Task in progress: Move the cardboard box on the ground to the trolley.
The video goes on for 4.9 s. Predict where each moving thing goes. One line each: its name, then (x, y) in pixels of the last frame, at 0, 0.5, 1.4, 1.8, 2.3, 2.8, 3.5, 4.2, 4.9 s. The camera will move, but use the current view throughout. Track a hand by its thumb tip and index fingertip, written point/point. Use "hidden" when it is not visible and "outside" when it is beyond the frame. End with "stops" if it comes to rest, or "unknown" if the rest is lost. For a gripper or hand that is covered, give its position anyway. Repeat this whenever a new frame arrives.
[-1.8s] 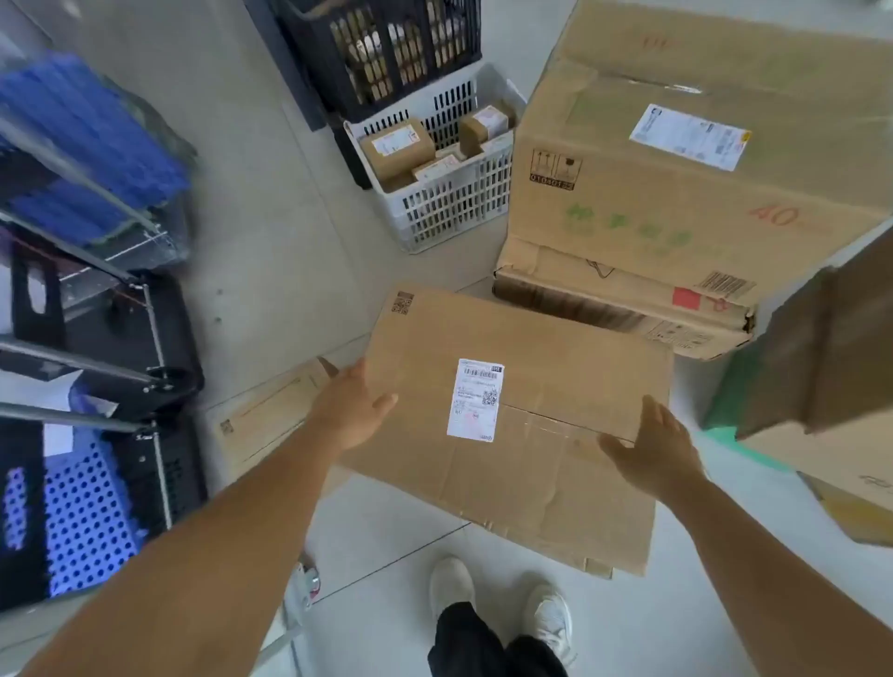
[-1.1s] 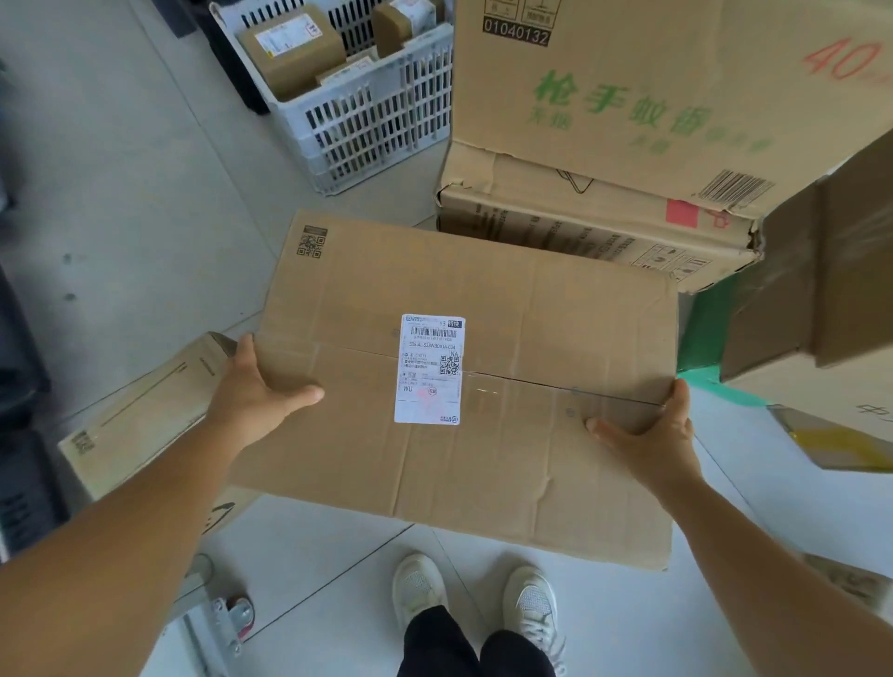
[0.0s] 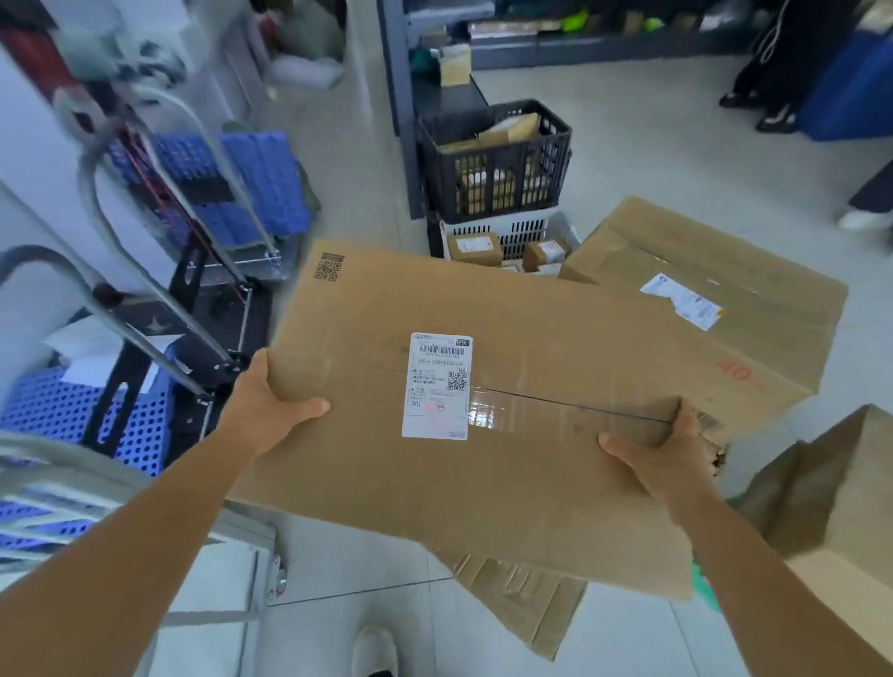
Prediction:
smooth cardboard box with white shipping label: (474, 412) (291, 349) hidden hidden outside outside outside outside outside
left hand: (330, 402)/(275, 352) outside unknown
right hand: (597, 436)/(666, 400) (487, 339)/(555, 276) unknown

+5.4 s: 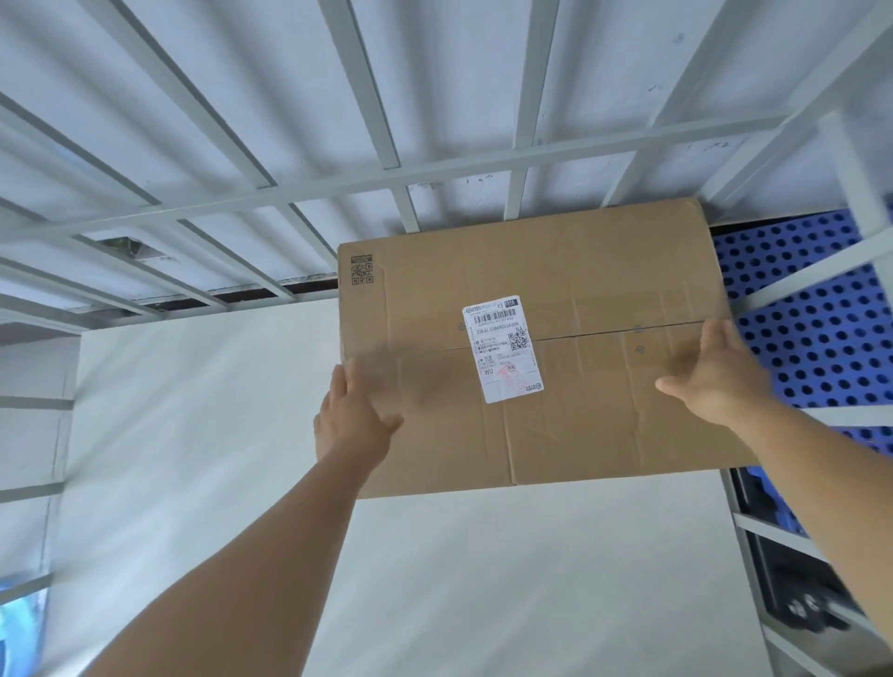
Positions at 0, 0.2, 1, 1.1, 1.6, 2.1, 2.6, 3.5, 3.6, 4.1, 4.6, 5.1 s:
left hand: (396, 412)/(352, 358) (410, 418)/(369, 346) unknown
right hand: (657, 377)/(714, 318) (643, 401)/(694, 318) unknown

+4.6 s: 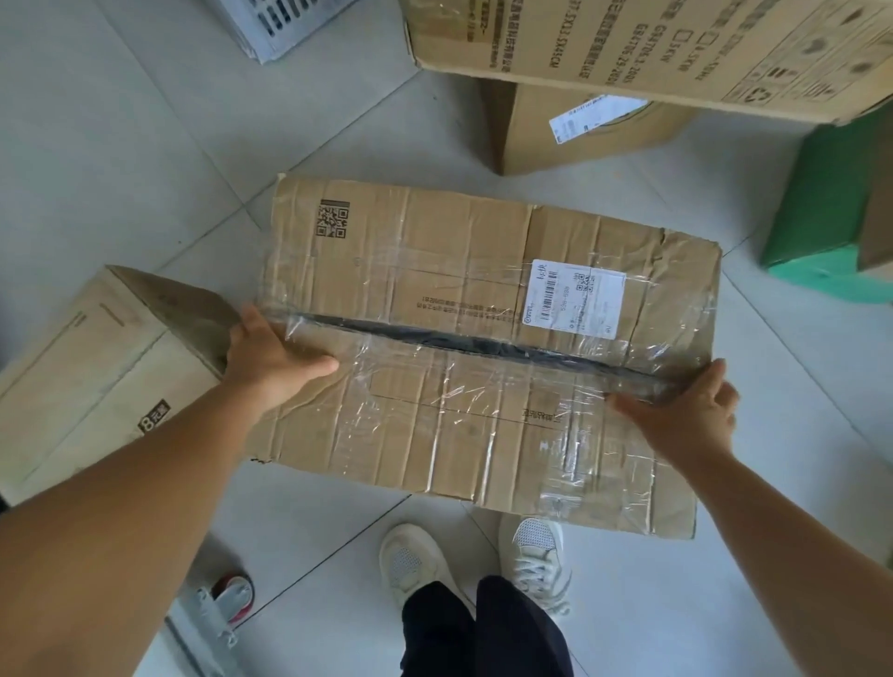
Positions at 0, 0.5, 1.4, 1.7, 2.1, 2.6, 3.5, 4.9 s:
crumpled cardboard box with clear tape: (488, 356) (503, 368) outside hidden hidden hidden hidden hidden
left hand: (337, 360)/(246, 297) (335, 393)/(250, 336) unknown
right hand: (607, 396)/(701, 361) (659, 409)/(747, 365) unknown

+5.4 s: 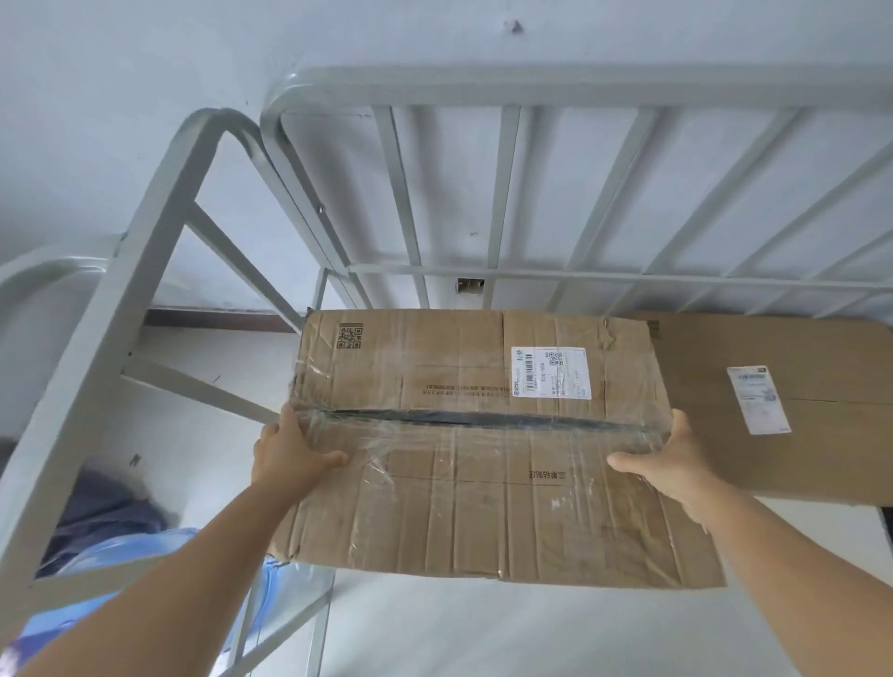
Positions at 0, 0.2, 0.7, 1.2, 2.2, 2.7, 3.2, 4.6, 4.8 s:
crumpled cardboard box with clear tape: (488, 444) (483, 423) (483, 402) (484, 391) (476, 417) (476, 417) (476, 417) hidden hidden
left hand: (351, 458)/(301, 412) (364, 439)/(319, 398) (381, 416)/(342, 377) (384, 404)/(349, 367) (478, 480)/(453, 385) outside/(784, 652) unknown
right hand: (604, 463)/(664, 417) (586, 442)/(641, 403) (568, 421)/(614, 391) (566, 412)/(611, 383) (621, 501)/(680, 409) outside unknown

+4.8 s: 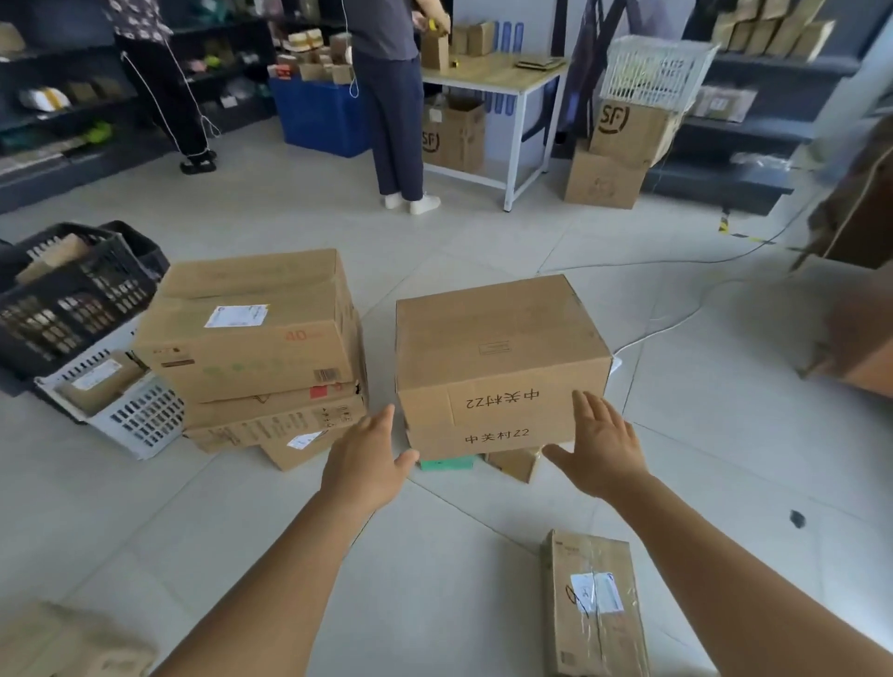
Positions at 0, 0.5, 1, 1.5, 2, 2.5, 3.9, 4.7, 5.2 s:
cardboard box with handwriting and rectangular stamp: (500, 349) (500, 349) (497, 339) (498, 357) (498, 347) (499, 319) (138, 448) hidden hidden
left hand: (413, 442)/(386, 396) (431, 351)/(405, 324) (433, 333)/(405, 320) (429, 348)/(389, 338) (426, 342)/(385, 331) (406, 325)/(356, 305) outside unknown
right hand: (544, 437)/(582, 381) (563, 341)/(592, 311) (558, 319)/(582, 298) (555, 333)/(582, 317) (562, 322)/(588, 307) (578, 301)/(618, 278) (361, 314)/(392, 225) unknown

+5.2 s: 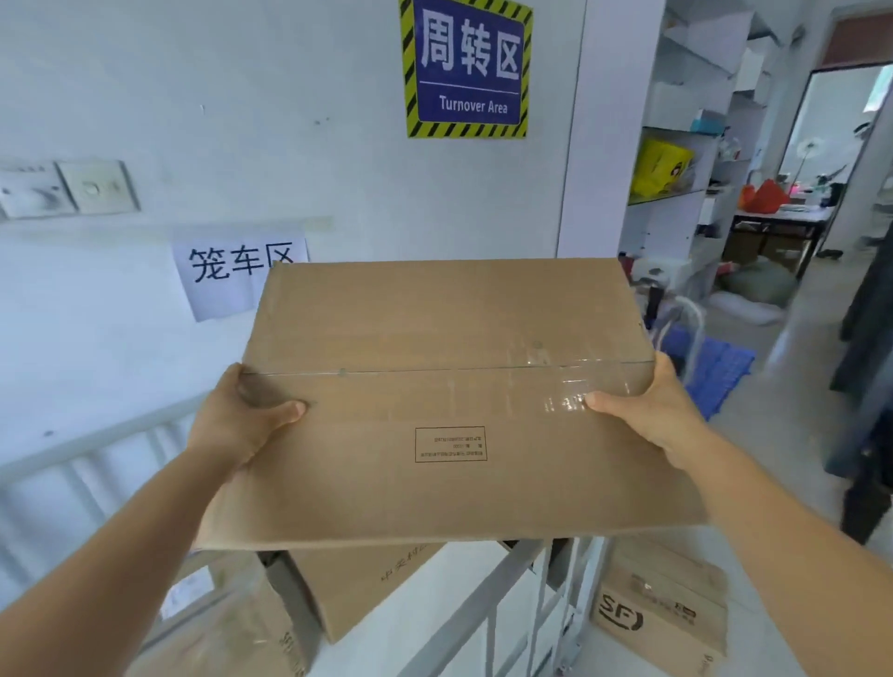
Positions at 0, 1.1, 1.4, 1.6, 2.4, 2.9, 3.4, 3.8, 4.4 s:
cardboard box with handwriting and rectangular stamp: (446, 398) (399, 530) (423, 561) (433, 570) (454, 609) (453, 612) (450, 607) (453, 614) (453, 614)
left hand: (306, 404)/(268, 378) (305, 551)/(256, 560) (332, 587)/(293, 597) (352, 588)/(318, 606) (384, 650)/(351, 668) (395, 661)/outside (403, 646)/(359, 649) (398, 578)/(368, 562) (438, 485)/(413, 449)
right hand: (580, 399)/(628, 365) (467, 461)/(491, 424) (476, 486)/(493, 451) (482, 497)/(497, 464) (491, 545)/(502, 519) (496, 554)/(503, 534) (492, 553)/(501, 520) (473, 527)/(466, 491) (489, 466)/(497, 422)

